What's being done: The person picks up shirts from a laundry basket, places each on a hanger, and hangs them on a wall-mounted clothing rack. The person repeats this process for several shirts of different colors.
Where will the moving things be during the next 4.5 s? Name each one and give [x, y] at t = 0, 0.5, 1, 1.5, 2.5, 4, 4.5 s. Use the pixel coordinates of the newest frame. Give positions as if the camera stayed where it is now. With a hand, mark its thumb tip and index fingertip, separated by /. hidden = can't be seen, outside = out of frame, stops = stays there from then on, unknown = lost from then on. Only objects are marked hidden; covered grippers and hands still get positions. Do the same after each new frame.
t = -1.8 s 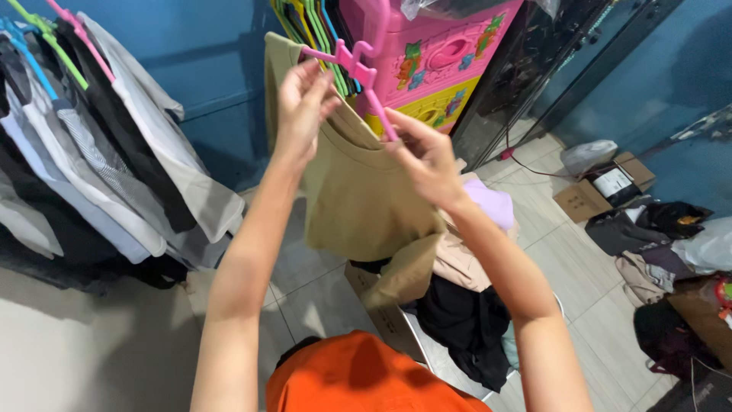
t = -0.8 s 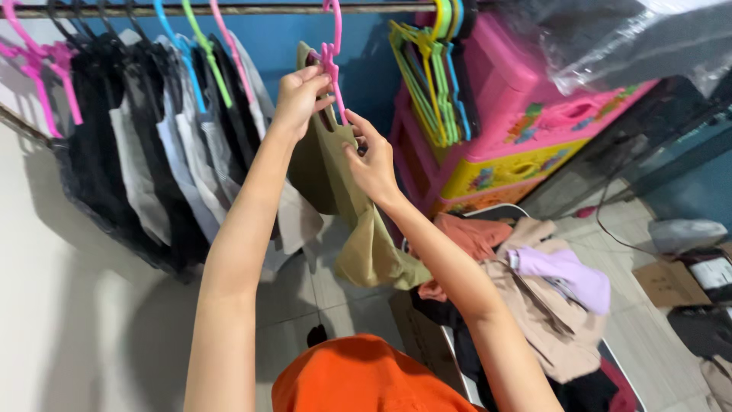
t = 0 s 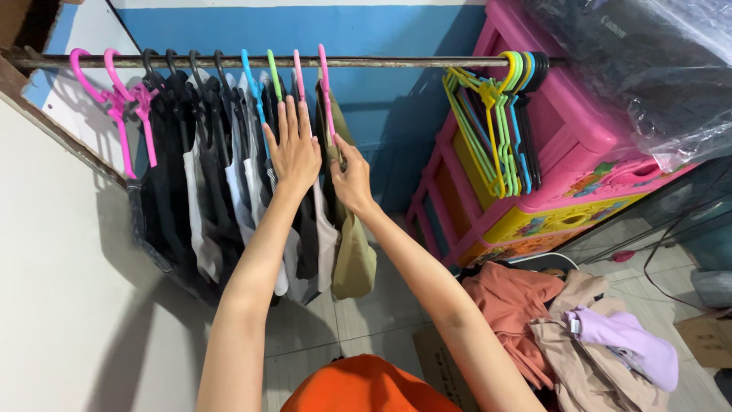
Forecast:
olive green shirt: [352, 223] [344, 234] [456, 283] stops
lilac buttoned shirt: [627, 341] [627, 341] [627, 341] [627, 341] [621, 357] [590, 375] [557, 381]
left hand: [315, 139]/[300, 103] [309, 143]/[298, 105] [322, 147]/[308, 111] [429, 222]/[430, 189] [596, 374]/[619, 360] outside [572, 345]/[565, 340]
right hand: [336, 160]/[336, 133] [329, 164]/[329, 138] [333, 180]/[343, 145] [440, 229]/[456, 204] [632, 389]/[654, 375] [701, 404]/[707, 398] [626, 362]/[625, 359]

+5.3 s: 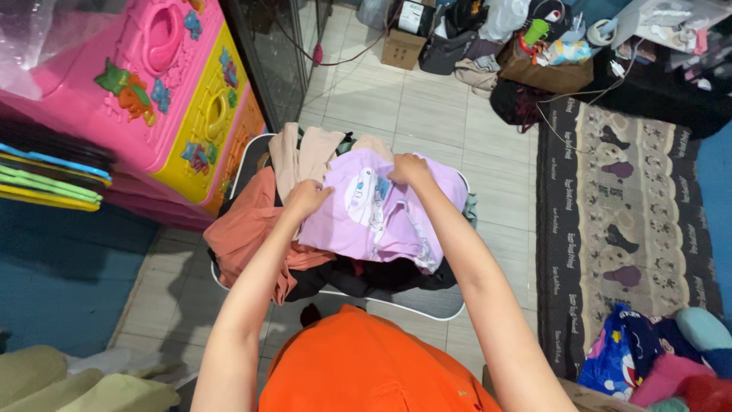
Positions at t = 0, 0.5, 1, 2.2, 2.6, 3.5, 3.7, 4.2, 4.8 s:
lilac buttoned shirt: [372, 212] [360, 213] [345, 217] [315, 183] [322, 162] [337, 174] [333, 174] [333, 218] [333, 242]
left hand: [331, 191]/[320, 190] [252, 200]/[246, 201] [329, 188]/[325, 179] [304, 86]/[291, 83] [267, 109]/[241, 69] [314, 159]/[315, 162] [289, 139]/[287, 143] [234, 206]/[213, 208] [244, 200]/[242, 181]
right hand: [393, 177]/[399, 166] [402, 170]/[406, 166] [350, 186]/[341, 182] [377, 174]/[368, 118] [417, 128]/[408, 124] [366, 169]/[367, 178] [389, 148]/[387, 154] [476, 182]/[481, 186] [365, 178]/[365, 169]

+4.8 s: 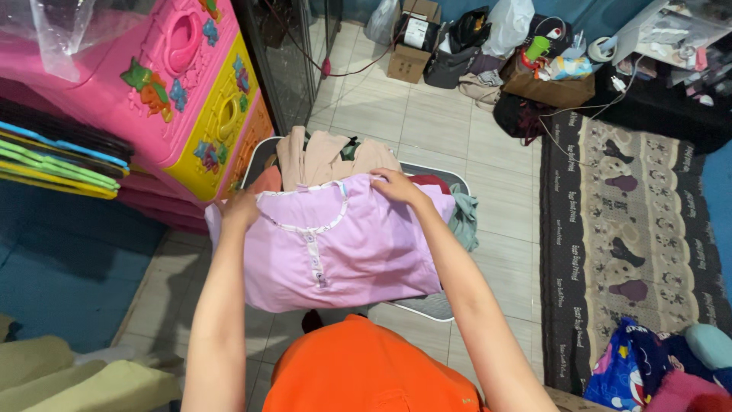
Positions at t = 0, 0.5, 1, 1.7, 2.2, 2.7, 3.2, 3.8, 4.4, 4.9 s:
yellow hanger: [57, 184] [57, 184] [57, 184] [57, 184] [57, 184] [57, 184] outside outside [38, 275] [246, 200]
left hand: [252, 201]/[251, 182] [241, 238]/[245, 235] [303, 168]/[301, 149] [276, 205]/[254, 177] [98, 231]/[34, 219] outside outside outside [69, 264]/[67, 253] [223, 208]/[221, 197]
right hand: [370, 182]/[371, 175] [464, 211]/[463, 209] [429, 171]/[437, 151] [316, 194]/[318, 158] [158, 231]/[134, 190] [57, 194]/[11, 163] [72, 190]/[32, 169] [19, 255]/outside [223, 202]/[200, 197] [350, 153]/[344, 153]

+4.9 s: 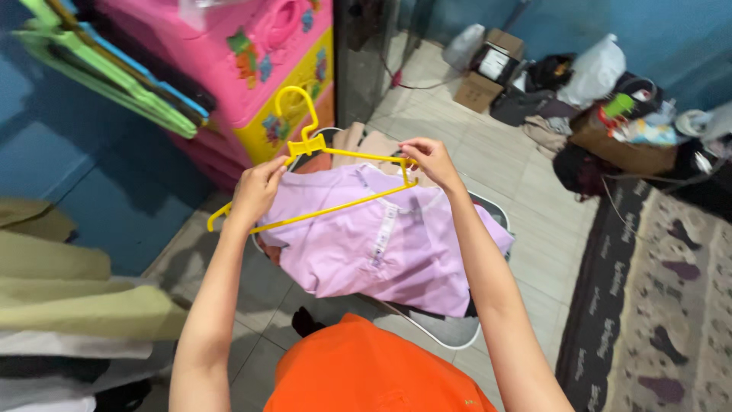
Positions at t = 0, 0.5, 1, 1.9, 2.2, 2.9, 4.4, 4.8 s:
lilac buttoned shirt: [372, 238] [387, 240] [387, 237] [391, 227] [396, 229] [404, 228] [388, 228] [389, 226]
yellow hanger: [309, 162] [360, 159] [374, 143] [388, 106] [393, 127] [450, 151] [453, 156] [448, 170]
left hand: [283, 168]/[283, 158] [338, 158]/[339, 151] [345, 140]/[348, 133] [353, 104]/[357, 96] [357, 126]/[362, 117] [422, 151]/[428, 143] [346, 171]/[357, 166] [354, 163]/[362, 145]
right hand: [406, 150]/[401, 149] [445, 190]/[447, 185] [451, 197]/[448, 190] [470, 184]/[469, 179] [467, 189]/[463, 162] [462, 161]/[467, 150] [463, 161]/[453, 144] [455, 176]/[444, 161]

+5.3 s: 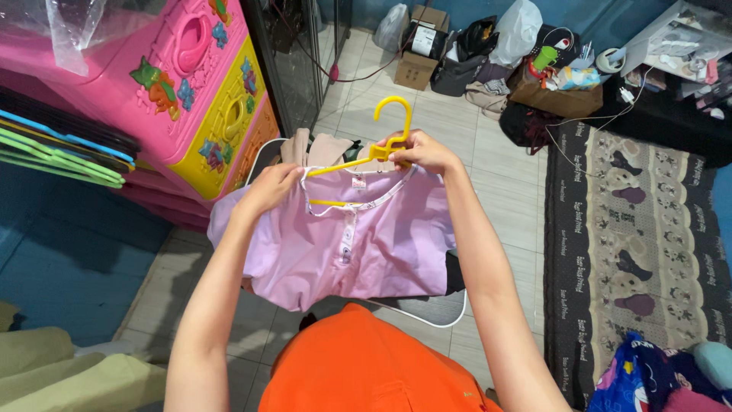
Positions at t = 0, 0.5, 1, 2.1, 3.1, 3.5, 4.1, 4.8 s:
lilac buttoned shirt: [341, 240] [343, 242] [342, 238] [258, 215] outside outside outside outside
yellow hanger: [377, 158] [358, 160] [332, 148] [199, 58] outside outside outside outside
left hand: [303, 172]/[300, 176] [330, 176]/[317, 175] [302, 160]/[287, 165] [172, 255]/[144, 224] outside outside outside outside
right hand: [391, 158]/[377, 147] [368, 158]/[356, 146] [418, 167]/[412, 154] [309, 91]/[297, 81] outside outside [80, 262]/[67, 257] outside

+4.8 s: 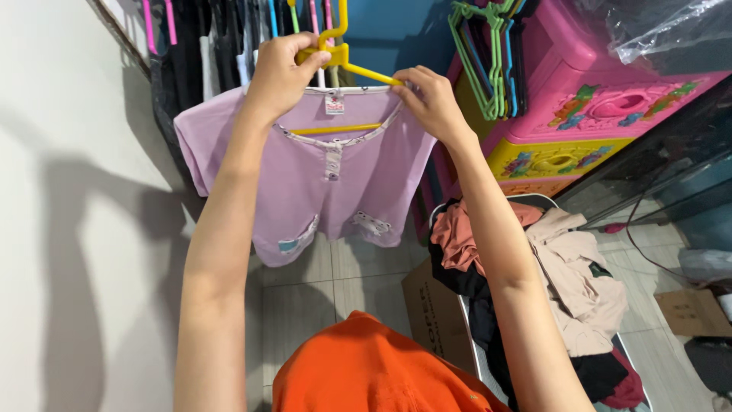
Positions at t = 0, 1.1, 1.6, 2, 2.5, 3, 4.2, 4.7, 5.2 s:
lilac buttoned shirt: [326, 172] [348, 169] [410, 189] [493, 235] [493, 208] [406, 144] [349, 115] [366, 115] [366, 115]
yellow hanger: [332, 62] [363, 58] [460, 105] [524, 108] [494, 83] [396, 31] [344, 13] [347, 8] [347, 8]
left hand: [330, 52]/[331, 41] [346, 88]/[334, 50] [432, 113]/[437, 91] [495, 108]/[508, 86] [472, 84]/[470, 67] [391, 57]/[392, 33] [331, 54]/[324, 20] [355, 70]/[346, 32] [449, 133]/[456, 99]
right hand: [397, 89]/[394, 78] [432, 85]/[432, 73] [524, 157]/[519, 137] [578, 229]/[571, 195] [497, 184]/[504, 159] [400, 117]/[405, 92] [344, 78]/[350, 60] [360, 88]/[376, 57] [452, 140]/[479, 115]

